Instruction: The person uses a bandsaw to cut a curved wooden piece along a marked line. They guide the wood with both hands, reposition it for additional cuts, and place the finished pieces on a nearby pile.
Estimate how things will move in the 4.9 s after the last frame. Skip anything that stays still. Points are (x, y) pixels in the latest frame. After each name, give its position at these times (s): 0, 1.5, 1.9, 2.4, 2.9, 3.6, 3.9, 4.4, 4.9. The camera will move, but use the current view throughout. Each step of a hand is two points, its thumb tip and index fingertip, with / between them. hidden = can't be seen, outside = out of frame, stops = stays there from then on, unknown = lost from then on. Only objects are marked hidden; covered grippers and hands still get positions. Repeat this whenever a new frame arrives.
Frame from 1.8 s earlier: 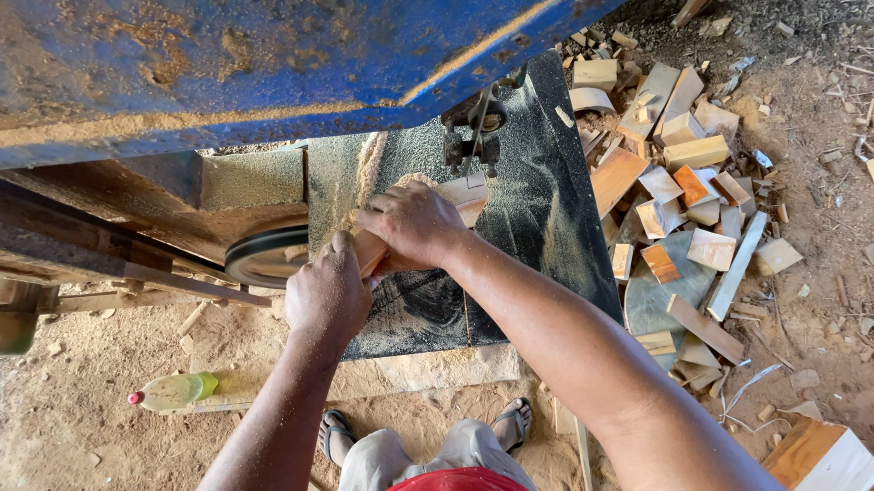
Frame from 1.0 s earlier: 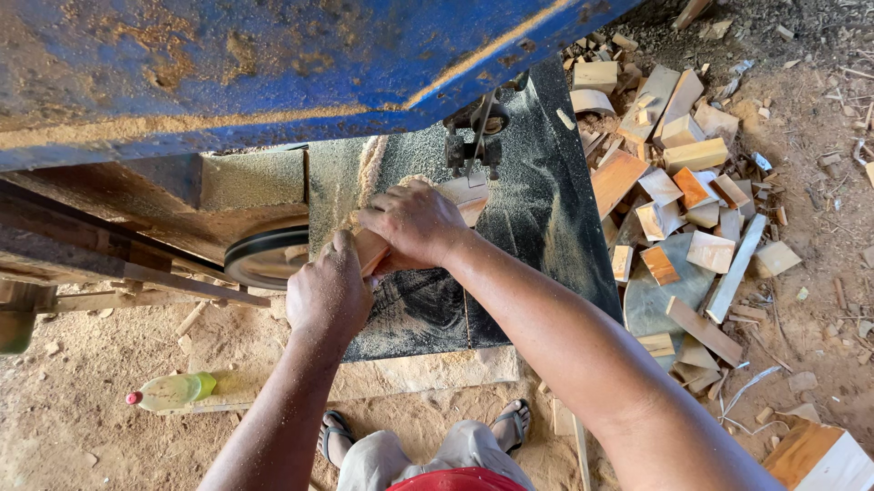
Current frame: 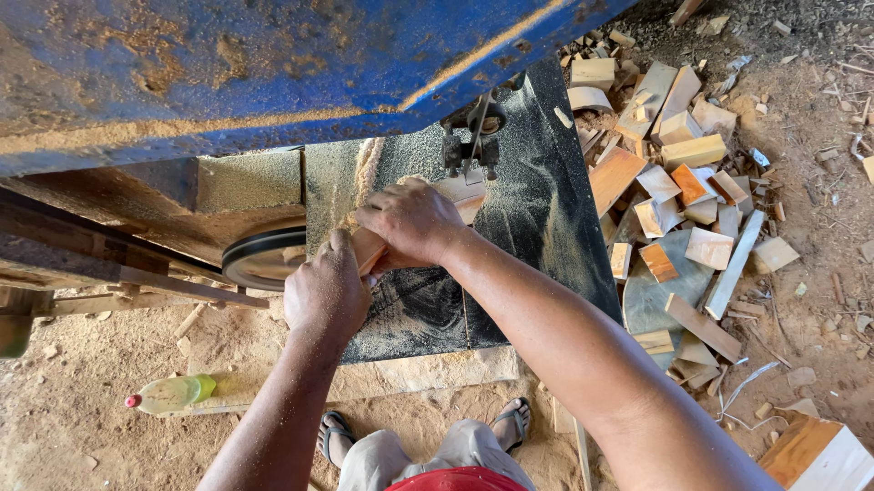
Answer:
curved wooden piece: (408, 215) (409, 214) (409, 214) (401, 221) (404, 221) (402, 222) (401, 228) (371, 394) (380, 412)
small narrow wooden offcut: hidden hidden hidden hidden (472, 179) (537, 215) (551, 223) (649, 324) (649, 324)
left hand: (376, 273)/(334, 243) (372, 277)/(337, 249) (371, 275)/(336, 248) (367, 273)/(334, 244) (367, 276)/(338, 249) (371, 276)/(337, 246) (366, 286)/(335, 254) (306, 438)/(282, 403) (313, 465)/(296, 418)
right hand: (369, 285)/(363, 221) (369, 284)/(369, 223) (371, 286)/(368, 223) (444, 304)/(458, 309) (503, 204)/(480, 178) (581, 201)/(578, 192) (556, 246)/(568, 235) (657, 381)/(682, 372) (552, 423)/(560, 402)

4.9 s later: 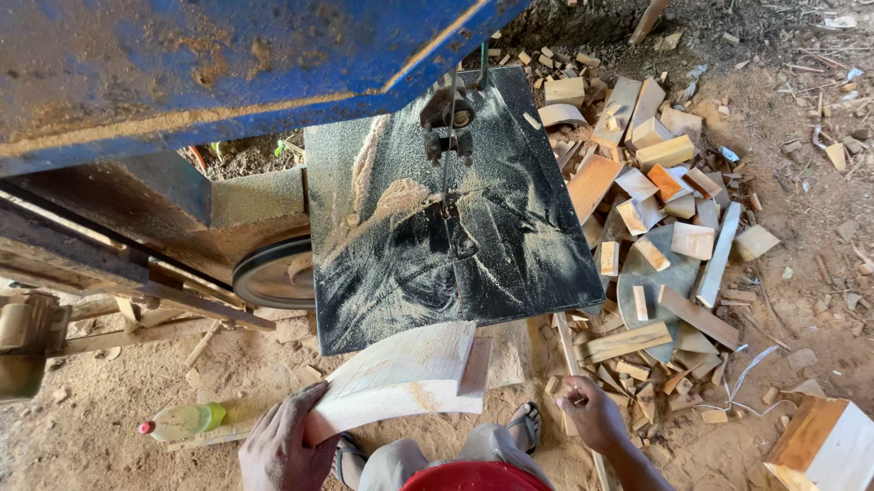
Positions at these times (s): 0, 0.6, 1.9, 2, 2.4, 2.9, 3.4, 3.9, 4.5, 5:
curved wooden piece: (396, 379) (481, 384) (501, 259) (502, 256) (494, 217) (489, 203) stops
left hand: (339, 430)/(321, 386) (421, 390)/(420, 369) (442, 271)/(429, 239) (445, 271)/(428, 237) (437, 235)/(417, 204) (435, 220)/(414, 186) (434, 218)/(411, 186) (433, 218)/(410, 188) (433, 215)/(407, 184) (432, 215)/(411, 180)
right hand: (559, 401)/(566, 382) (535, 448)/(537, 370) (528, 281)/(564, 252) (527, 277)/(563, 248) (516, 239)/(549, 206) (508, 226)/(541, 191) stops

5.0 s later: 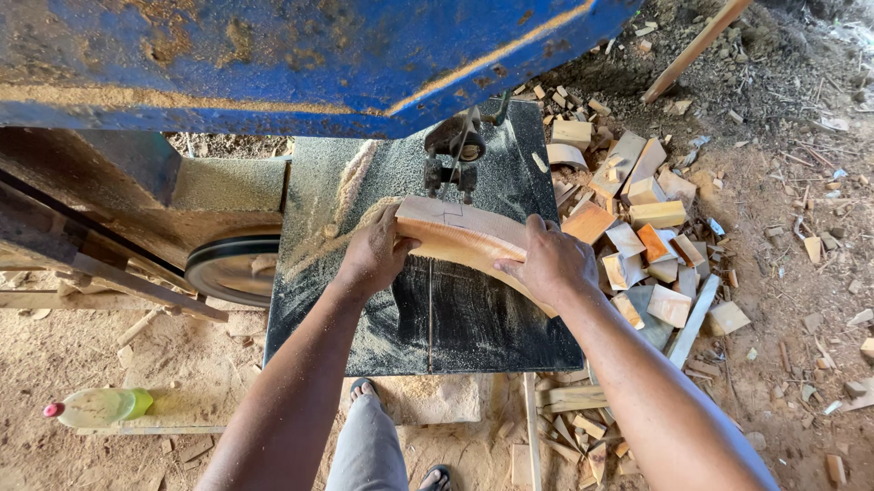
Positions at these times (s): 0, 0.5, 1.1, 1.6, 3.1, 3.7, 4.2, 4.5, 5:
curved wooden piece: (478, 237) (478, 236) (476, 231) (476, 232) (476, 244) (461, 244) stops
right hand: (493, 268)/(535, 243) (491, 267)/(533, 242) (489, 267)/(532, 239) (491, 264)/(534, 239) (495, 279)/(535, 250) (482, 278)/(523, 242) (480, 276)/(522, 248) (480, 273)/(521, 242) (479, 273)/(522, 231)

